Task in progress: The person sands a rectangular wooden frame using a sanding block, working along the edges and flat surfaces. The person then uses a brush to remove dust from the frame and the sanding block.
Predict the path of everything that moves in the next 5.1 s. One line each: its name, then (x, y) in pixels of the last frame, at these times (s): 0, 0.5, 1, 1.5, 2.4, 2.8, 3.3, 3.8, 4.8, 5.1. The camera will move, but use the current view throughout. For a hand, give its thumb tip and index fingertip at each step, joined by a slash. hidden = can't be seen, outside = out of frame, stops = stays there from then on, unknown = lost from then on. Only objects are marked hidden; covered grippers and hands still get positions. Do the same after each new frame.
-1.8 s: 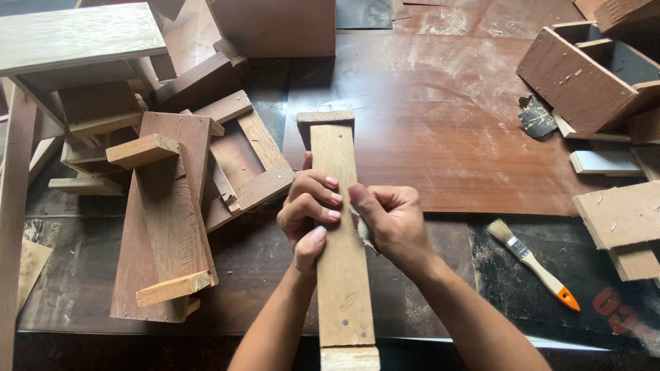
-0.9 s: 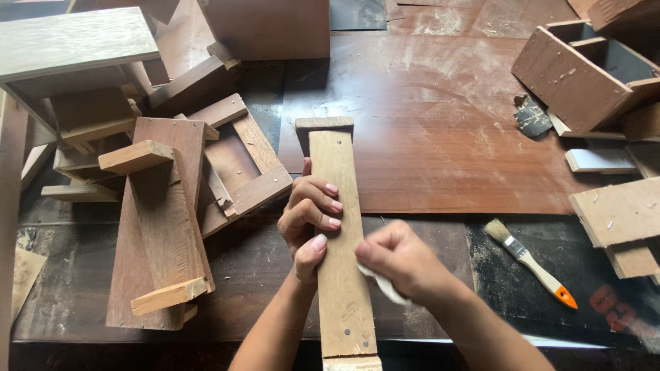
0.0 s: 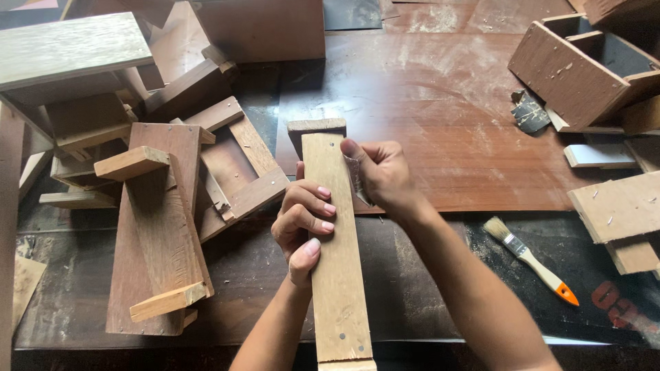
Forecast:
folded piece of sandpaper: (357, 180) (356, 180) (359, 208) (366, 235) (357, 213) (370, 287) (354, 221) (368, 289) (368, 320) (374, 334)
right hand: (349, 141)/(354, 176) (348, 143)/(351, 179) (344, 177)/(357, 212) (344, 193)/(354, 231) (343, 177)/(357, 217) (344, 254)/(371, 280) (346, 195)/(340, 222) (359, 266)/(356, 278) (361, 294)/(378, 312) (366, 301)/(381, 321)

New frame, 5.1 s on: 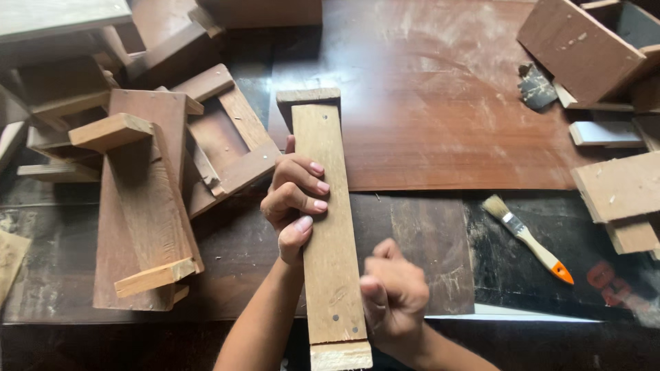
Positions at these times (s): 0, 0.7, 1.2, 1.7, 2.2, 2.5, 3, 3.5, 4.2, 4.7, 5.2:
shallow rectangular wooden frame: (326, 223) (327, 228) (326, 230) (325, 236) (324, 237) (324, 237) (325, 226) (323, 228) (303, 236) (336, 231) (382, 229)
folded piece of sandpaper: (369, 314) (369, 337) hidden hidden hidden hidden hidden hidden (331, 339) (372, 278) (422, 266)
left hand: (307, 224)/(319, 211) (309, 231)/(322, 217) (306, 232)/(321, 218) (304, 235)/(317, 222) (305, 239)/(318, 224) (305, 235)/(319, 220) (305, 231)/(318, 216) (302, 233)/(316, 221) (270, 238)/(286, 223) (315, 232)/(324, 220) (370, 228)/(398, 222)
right hand: (361, 281)/(376, 301) (358, 333)/(381, 319) (359, 342)/(375, 321) (353, 353)/(372, 329) (353, 267)/(369, 284) (355, 299)/(371, 312) (357, 243)/(369, 271) (356, 219)/(354, 246) (311, 320)/(344, 323) (372, 244)/(340, 264) (396, 267)/(377, 251)

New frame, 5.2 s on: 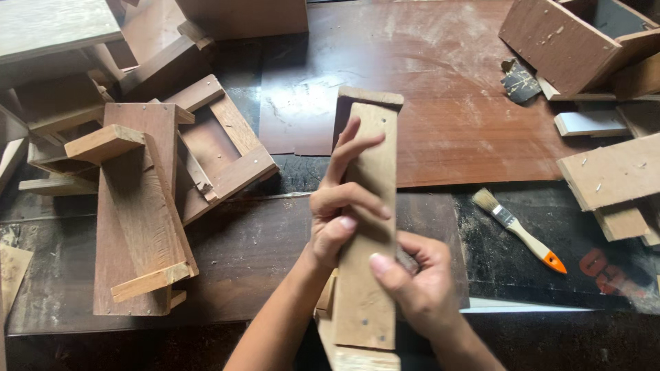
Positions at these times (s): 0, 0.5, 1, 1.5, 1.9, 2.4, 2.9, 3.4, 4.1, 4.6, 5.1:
shallow rectangular wooden frame: (365, 226) (357, 218) (331, 228) (345, 215) (343, 203) (348, 203) (368, 218) (368, 218) (368, 219) (367, 205) (368, 203)
folded piece of sandpaper: (406, 261) (384, 291) (399, 241) (410, 242) (409, 236) (398, 240) (355, 245) (336, 267) (323, 258) (323, 247) (320, 222)
left hand: (351, 224)/(380, 218) (339, 215)/(347, 154) (296, 225)/(284, 183) (302, 209)/(291, 178) (296, 206)/(284, 178) (306, 242)/(283, 178) (325, 261)/(299, 195) (338, 324)/(301, 225) (338, 314)/(298, 229) (336, 300)/(297, 232) (347, 296)/(311, 280)
right hand: (380, 263)/(363, 248) (380, 244)/(380, 271) (412, 210)/(398, 236) (416, 215)/(411, 230) (417, 210)/(411, 220) (405, 223)/(402, 219) (353, 226)/(350, 218) (333, 264)/(347, 256) (321, 258)/(329, 249) (324, 243)/(332, 237) (320, 216)/(329, 215)

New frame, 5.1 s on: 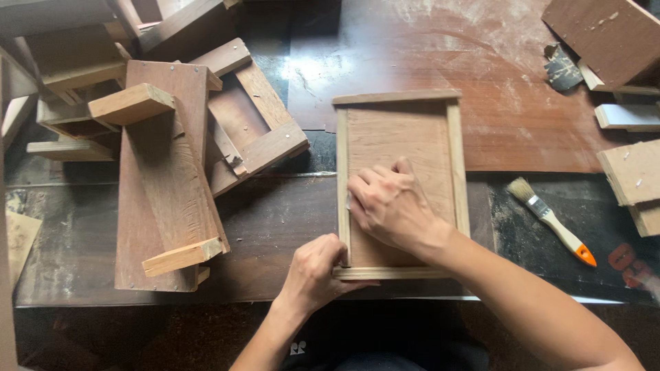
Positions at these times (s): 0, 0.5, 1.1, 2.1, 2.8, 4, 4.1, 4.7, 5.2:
folded piece of sandpaper: (350, 202) (348, 223) (348, 220) (332, 150) (326, 140) (333, 177) (329, 138) (349, 250) (354, 251)
right hand: (351, 196)/(359, 196) (347, 219)/(352, 215) (351, 213)/(357, 212) (337, 143)/(346, 145) (335, 130)/(341, 138) (343, 169)/(349, 172) (334, 124)/(336, 130) (357, 235)/(355, 228) (355, 251)/(362, 242)

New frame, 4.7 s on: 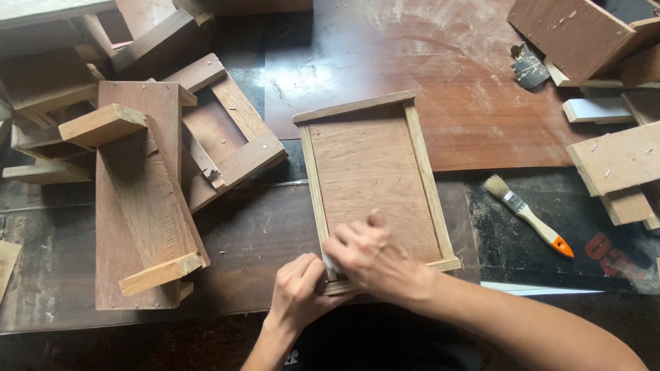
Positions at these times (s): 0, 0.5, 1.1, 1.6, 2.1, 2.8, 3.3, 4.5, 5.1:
shallow rectangular wooden frame: (372, 192) (371, 191) (364, 191) (365, 192) (367, 190) (363, 187) stops
folded piece of sandpaper: (330, 262) (334, 263) (332, 266) (316, 206) (319, 207) (313, 208) (329, 271) (330, 266) (340, 282)
left hand: (358, 284)/(320, 279) (354, 284)/(324, 270) (352, 283)/(327, 269) (358, 287)/(327, 273) (357, 289)/(321, 280) (357, 285)/(321, 274) (347, 279)/(320, 272) (353, 285)/(325, 263) (347, 284)/(327, 268)
right hand: (337, 246)/(335, 239) (336, 262)/(343, 253) (335, 264)/(338, 255) (319, 203)/(320, 195) (323, 209)/(326, 209) (318, 199)/(327, 207) (336, 272)/(346, 268) (332, 266)/(334, 256) (341, 278)/(346, 269)

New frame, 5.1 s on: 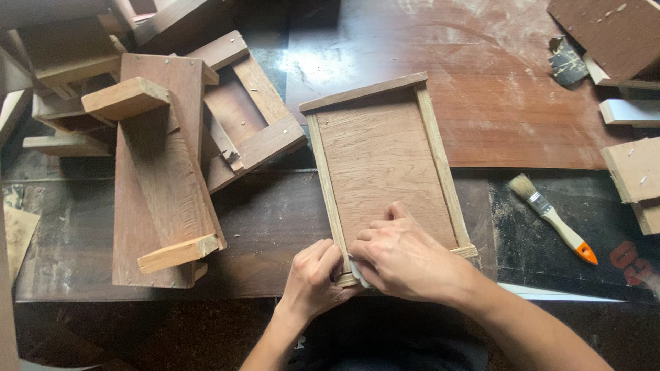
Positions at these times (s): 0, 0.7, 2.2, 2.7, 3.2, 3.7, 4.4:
shallow rectangular wooden frame: (385, 179) (385, 178) (380, 177) (404, 190) (427, 198) (433, 197) (433, 198)
folded piece of sandpaper: (359, 272) (354, 259) (339, 227) (357, 215) (404, 251) (372, 221) (368, 217)
left hand: (363, 275)/(345, 258) (369, 275)/(339, 262) (373, 277)/(336, 265) (393, 314)/(376, 284) (391, 256)/(370, 263) (356, 200)/(327, 164) (349, 200)/(327, 163)
right hand: (359, 269)/(366, 260) (355, 256)/(361, 250) (344, 223)/(345, 216) (358, 209)/(361, 201) (407, 251)/(411, 244) (377, 218)/(380, 213) (369, 213)/(373, 207)

